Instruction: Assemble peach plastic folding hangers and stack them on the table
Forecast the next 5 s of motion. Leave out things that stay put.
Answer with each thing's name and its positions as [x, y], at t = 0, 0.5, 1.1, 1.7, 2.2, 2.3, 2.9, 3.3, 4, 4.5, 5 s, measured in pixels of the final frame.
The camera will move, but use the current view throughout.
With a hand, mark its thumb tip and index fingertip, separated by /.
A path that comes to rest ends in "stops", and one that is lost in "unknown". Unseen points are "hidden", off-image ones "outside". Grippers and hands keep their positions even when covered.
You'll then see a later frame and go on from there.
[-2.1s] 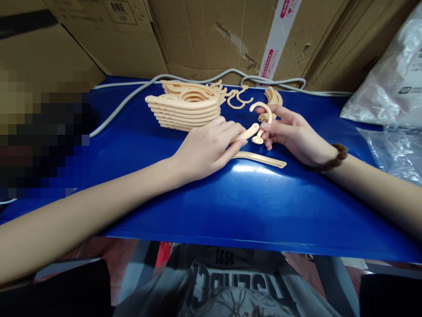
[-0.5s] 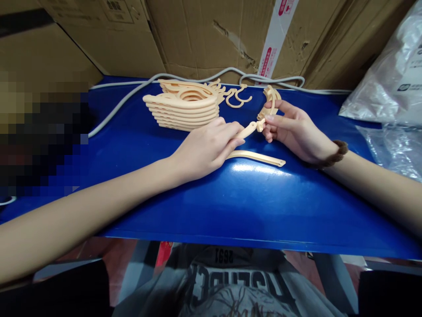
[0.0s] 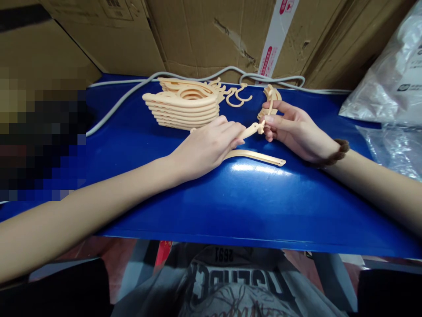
peach plastic hanger hook: [272, 104] [269, 104] [268, 107] [268, 108] [271, 108] [272, 108] [275, 106] [277, 106] [272, 108] [275, 110] [279, 108]
peach plastic hanger arm: [245, 134] [246, 135] [245, 136] [246, 137] [243, 139] [243, 139] [243, 139] [242, 134] [244, 138] [243, 140] [244, 142]
right hand: [261, 119]/[262, 107] [262, 121]/[259, 109] [260, 122]/[259, 109] [258, 123]/[260, 109] [257, 126]/[258, 104] [257, 126]/[257, 101] [260, 124]/[260, 100] [263, 122]/[264, 93] [261, 128]/[259, 98] stops

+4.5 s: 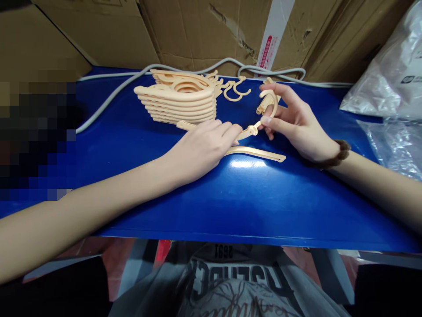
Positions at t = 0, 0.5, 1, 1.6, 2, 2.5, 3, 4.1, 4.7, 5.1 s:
peach plastic hanger hook: [275, 103] [279, 101] [278, 104] [274, 107] [263, 104] [253, 110] [252, 107] [251, 113] stops
peach plastic hanger arm: [241, 136] [242, 138] [243, 139] [237, 140] [225, 155] [211, 158] stops
left hand: [235, 139]/[235, 135] [236, 142]/[235, 136] [238, 142]/[237, 137] [238, 143]/[239, 137] [247, 145]/[243, 148] [244, 141]/[244, 144] [243, 138]/[246, 140] [244, 139]/[247, 143] [241, 140]/[244, 144] [241, 142]/[245, 145]
right hand: [258, 123]/[259, 91] [258, 121]/[259, 87] [261, 122]/[259, 95] [255, 129]/[252, 90] [244, 147]/[243, 136] [250, 153]/[249, 151] [246, 150]/[245, 146] [244, 151]/[250, 148] [244, 152]/[252, 154] [243, 152]/[259, 159]

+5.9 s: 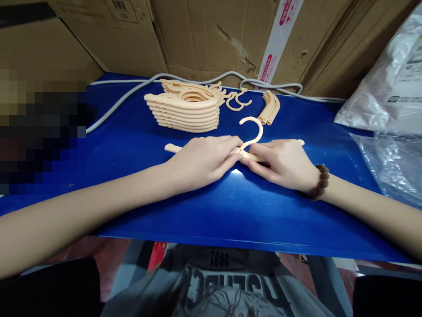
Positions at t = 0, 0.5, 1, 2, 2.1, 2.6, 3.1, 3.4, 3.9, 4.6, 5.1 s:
peach plastic hanger hook: [260, 126] [256, 130] [252, 126] [249, 126] [249, 126] [252, 126] [251, 138] [249, 140] stops
peach plastic hanger arm: [204, 152] [205, 155] [202, 153] [203, 154] [203, 154] [235, 165] [242, 163] [244, 163] [247, 164] [255, 166] [255, 166]
peach plastic hanger arm: [260, 158] [263, 155] [268, 128] [257, 128] [256, 128] [258, 121] [251, 130] [251, 132] [249, 137] [256, 137] [256, 136]
left hand: [240, 154]/[238, 154] [241, 162]/[231, 160] [240, 158]/[228, 155] [242, 160]/[228, 159] [241, 161]/[229, 159] [242, 169]/[237, 162] [242, 166]/[236, 162] [238, 162]/[236, 164] [241, 163]/[240, 162] stops
right hand: [243, 158]/[256, 164] [252, 143]/[261, 151] [258, 140]/[262, 146] [251, 144]/[250, 145] [251, 144]/[250, 146] [260, 143]/[259, 142] [267, 144]/[257, 146] [263, 142]/[256, 143] [260, 140]/[256, 141] [196, 100]/[194, 95] [223, 104]/[223, 101]

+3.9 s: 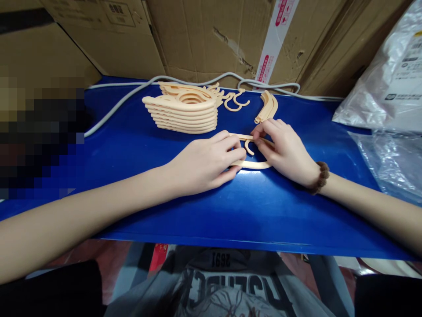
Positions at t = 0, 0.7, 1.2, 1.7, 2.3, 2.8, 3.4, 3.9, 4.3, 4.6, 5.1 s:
peach plastic hanger hook: [247, 144] [248, 142] [249, 142] [249, 142] [247, 143] [248, 143] [250, 138] [252, 135] [257, 128] [256, 131] [256, 126]
peach plastic hanger arm: [246, 165] [254, 166] [255, 166] [254, 166] [251, 166] [244, 166] [239, 163] [240, 158] [245, 155] [245, 153] [249, 150]
peach plastic hanger arm: [248, 137] [255, 137] [255, 137] [256, 138] [255, 139] [255, 138] [256, 138] [259, 133] [266, 123] [265, 127] [266, 122]
pair of small peach clips: hidden hidden hidden hidden [253, 106] [221, 122] [237, 133] [233, 129] [234, 129] [233, 128] [235, 134]
left hand: [241, 164]/[239, 163] [242, 166]/[242, 163] [243, 165]/[242, 163] [242, 164]/[241, 164] [246, 121]/[251, 148] [229, 120]/[239, 125] [248, 123]/[232, 155] [234, 122]/[233, 151] [234, 123]/[230, 148] [233, 124]/[229, 146] [233, 133]/[228, 148]
right hand: [259, 141]/[255, 141] [195, 102]/[193, 97] [222, 105]/[221, 102] [221, 97]/[225, 104] [262, 133]/[259, 130] [240, 168]/[247, 168] [235, 168]/[240, 163] [237, 162]/[239, 155] [241, 156]/[242, 154] [240, 155]/[240, 150] [246, 154]/[246, 149]

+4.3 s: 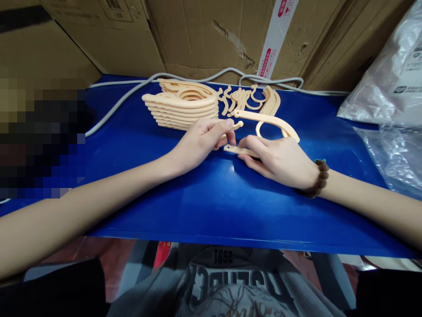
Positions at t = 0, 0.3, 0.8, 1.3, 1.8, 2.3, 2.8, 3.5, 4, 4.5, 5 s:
peach plastic hanger arm: [247, 152] [247, 150] [251, 148] [254, 147] [256, 144] [256, 145] [256, 144] [255, 146] [256, 147] [251, 146] [250, 146]
peach plastic hanger arm: [269, 119] [268, 123] [268, 118] [271, 116] [269, 114] [269, 113] [270, 111] [266, 116] [262, 127] [267, 115] [269, 112]
pair of small peach clips: [236, 126] [234, 125] [236, 131] [232, 126] [234, 133] [232, 137] [231, 138] [232, 140] [234, 144] [232, 141] [232, 140]
left hand: [236, 120]/[232, 145] [234, 121]/[231, 144] [235, 130]/[229, 145] [231, 126]/[226, 141] [233, 134]/[224, 143] [230, 139]/[222, 146] [233, 145]/[223, 145] [232, 148]/[216, 141] [236, 150]/[219, 144] [236, 150]/[222, 145] [235, 148]/[223, 145]
right hand: [243, 154]/[244, 152] [242, 152]/[242, 148] [248, 151]/[248, 146] [248, 148]/[248, 144] [247, 148]/[252, 146] [246, 147]/[250, 144] [246, 147]/[250, 143] [246, 149]/[249, 145] [245, 150]/[246, 150] [247, 151]/[245, 146] [247, 149]/[249, 145]

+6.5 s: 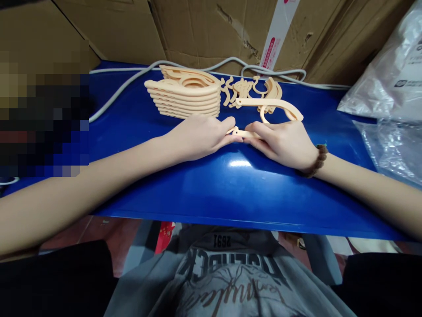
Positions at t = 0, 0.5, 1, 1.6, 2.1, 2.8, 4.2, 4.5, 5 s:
peach plastic hanger hook: [263, 110] [261, 112] [262, 111] [262, 112] [262, 113] [259, 118] [261, 115] stops
peach plastic hanger arm: [272, 102] [268, 107] [271, 103] [271, 105] [269, 107] [266, 112] [269, 108] stops
right hand: [246, 138]/[249, 135] [245, 137]/[251, 136] [244, 137]/[250, 135] [245, 138]/[251, 137] [245, 138]/[251, 139] stops

